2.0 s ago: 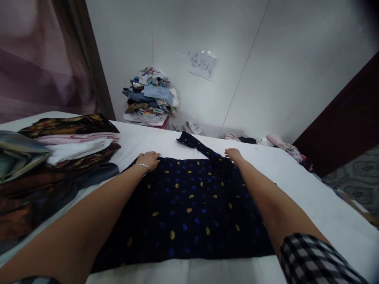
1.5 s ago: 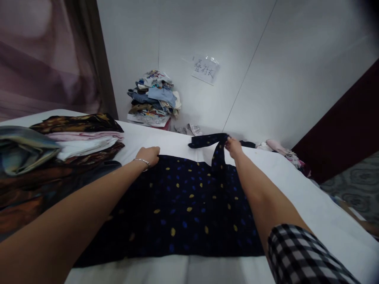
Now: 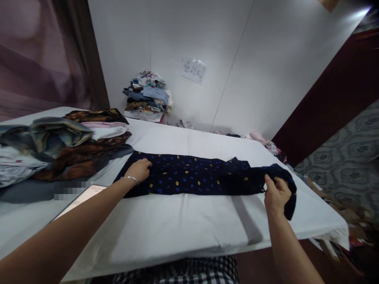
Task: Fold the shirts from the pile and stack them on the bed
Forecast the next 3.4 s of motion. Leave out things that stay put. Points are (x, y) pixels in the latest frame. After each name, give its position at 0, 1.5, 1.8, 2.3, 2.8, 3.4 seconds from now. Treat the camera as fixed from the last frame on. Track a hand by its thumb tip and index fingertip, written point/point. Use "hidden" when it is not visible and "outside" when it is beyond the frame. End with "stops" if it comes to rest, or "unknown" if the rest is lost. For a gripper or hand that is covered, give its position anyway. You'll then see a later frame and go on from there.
navy shirt with blue and yellow dots: (198, 175) (193, 174) (188, 175) (193, 175) (188, 175) (190, 174)
left hand: (147, 170)/(153, 168) (157, 147)/(156, 148) (145, 163)/(140, 160) (158, 164)/(164, 157) (153, 158)/(155, 158) (143, 158)/(147, 155)
right hand: (265, 175)/(269, 177) (218, 170)/(218, 164) (220, 169)/(219, 165) (228, 165)/(224, 160) (226, 162)/(223, 161) (237, 167)/(232, 161)

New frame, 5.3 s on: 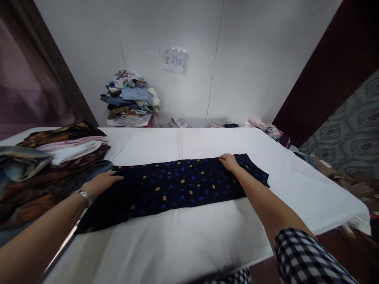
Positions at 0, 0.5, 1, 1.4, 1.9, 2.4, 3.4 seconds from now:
navy shirt with blue and yellow dots: (178, 185) (178, 185) (180, 184) (185, 182) (181, 183) (179, 183) (186, 185)
right hand: (220, 159)/(218, 159) (223, 151)/(226, 155) (231, 157)/(229, 155) (241, 155)/(237, 152) (239, 155)/(236, 153) (213, 163)/(212, 157) (231, 163)/(232, 159)

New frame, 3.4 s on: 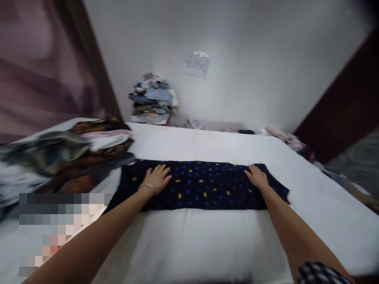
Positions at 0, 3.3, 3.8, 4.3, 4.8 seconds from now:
navy shirt with blue and yellow dots: (198, 185) (193, 179) (194, 184) (221, 187) (231, 187)
right hand: (246, 171)/(248, 167) (234, 171)/(236, 164) (225, 173)/(220, 168) (230, 173)/(224, 169) (230, 172)/(225, 169)

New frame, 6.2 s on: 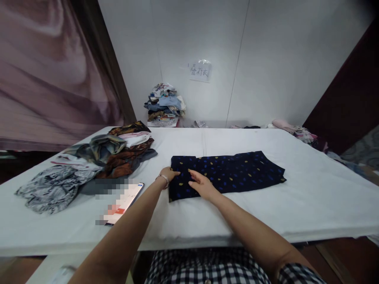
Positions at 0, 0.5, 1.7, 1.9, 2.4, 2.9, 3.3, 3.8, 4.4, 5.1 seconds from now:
navy shirt with blue and yellow dots: (225, 174) (239, 170) (236, 169) (236, 169) (238, 169) (238, 169) (239, 172) (238, 173) (244, 136) (225, 179)
left hand: (180, 174)/(176, 174) (218, 150)/(215, 155) (224, 181)/(219, 171) (225, 181)/(220, 171) (225, 180)/(221, 170) (225, 177)/(223, 172) (224, 156)/(222, 150) (237, 157)/(233, 151) (233, 123)/(230, 121) (205, 173)/(204, 175)
right hand: (189, 183)/(188, 170) (230, 162)/(221, 162) (237, 172)/(237, 161) (238, 171)/(238, 161) (246, 169)/(246, 161) (250, 172)/(249, 164) (269, 185)/(268, 187) (253, 175)/(254, 179) (265, 142)/(268, 142) (255, 185)/(249, 178)

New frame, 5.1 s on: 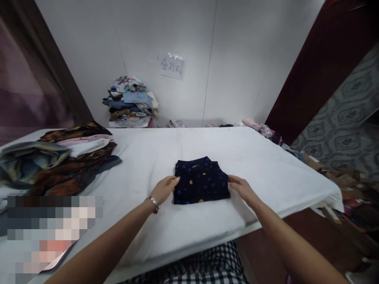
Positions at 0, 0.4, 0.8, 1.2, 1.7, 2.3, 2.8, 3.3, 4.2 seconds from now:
navy shirt with blue and yellow dots: (201, 182) (201, 182) (200, 183) (200, 183) (200, 183) (201, 183) (199, 182) (203, 178) (209, 176)
left hand: (179, 179)/(179, 181) (184, 175)/(182, 169) (184, 174)/(179, 168) (200, 183)/(196, 172) (185, 174)/(182, 168) (184, 179)/(174, 171) (183, 181)/(177, 171) unknown
right hand: (229, 184)/(224, 177) (220, 175)/(218, 169) (220, 177)/(217, 169) (202, 180)/(204, 169) (209, 177)/(208, 172) (219, 200)/(214, 206) (205, 185)/(199, 187) (210, 178)/(212, 176) (219, 175)/(221, 171)

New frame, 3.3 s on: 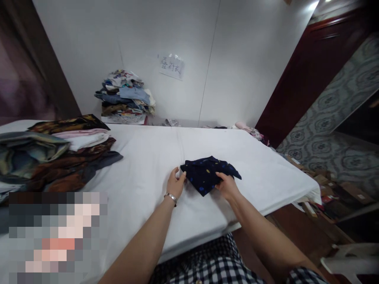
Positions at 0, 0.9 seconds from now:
right hand: (215, 174)/(216, 172) (224, 171)/(224, 167)

